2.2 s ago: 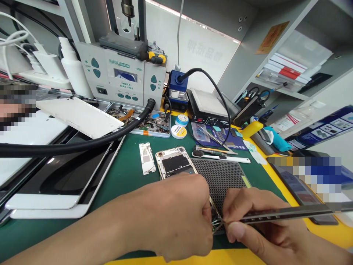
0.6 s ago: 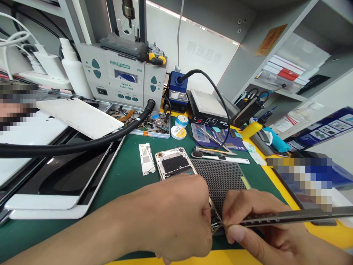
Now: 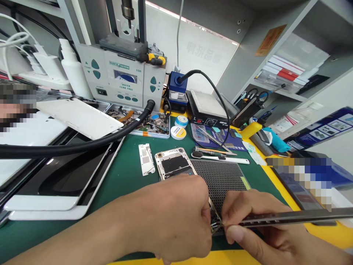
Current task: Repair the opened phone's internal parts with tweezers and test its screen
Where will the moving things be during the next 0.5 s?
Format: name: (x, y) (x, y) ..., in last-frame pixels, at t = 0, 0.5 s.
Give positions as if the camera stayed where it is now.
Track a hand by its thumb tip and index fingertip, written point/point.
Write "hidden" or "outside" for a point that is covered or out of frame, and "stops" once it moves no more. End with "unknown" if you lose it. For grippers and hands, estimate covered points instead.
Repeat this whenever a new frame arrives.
right hand: (228, 230)/(232, 238) (224, 227)/(227, 233)

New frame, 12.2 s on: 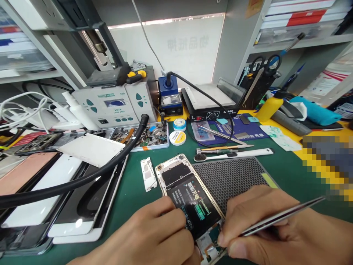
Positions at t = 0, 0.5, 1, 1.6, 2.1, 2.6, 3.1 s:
metal tweezers: hidden (265, 212) (265, 207) (263, 212) (267, 215) (261, 214) (256, 202)

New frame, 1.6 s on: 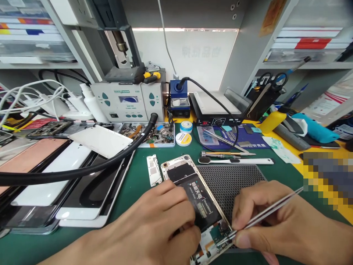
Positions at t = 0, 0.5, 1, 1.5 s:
metal tweezers: (263, 215) (266, 217) (260, 217) (257, 204)
left hand: (188, 232)/(196, 246) (200, 237)/(199, 248) (199, 235)/(192, 249) (197, 235)/(200, 249)
right hand: (238, 249)/(241, 239) (235, 246)/(237, 245) (233, 245)/(233, 239) (242, 227)/(230, 217)

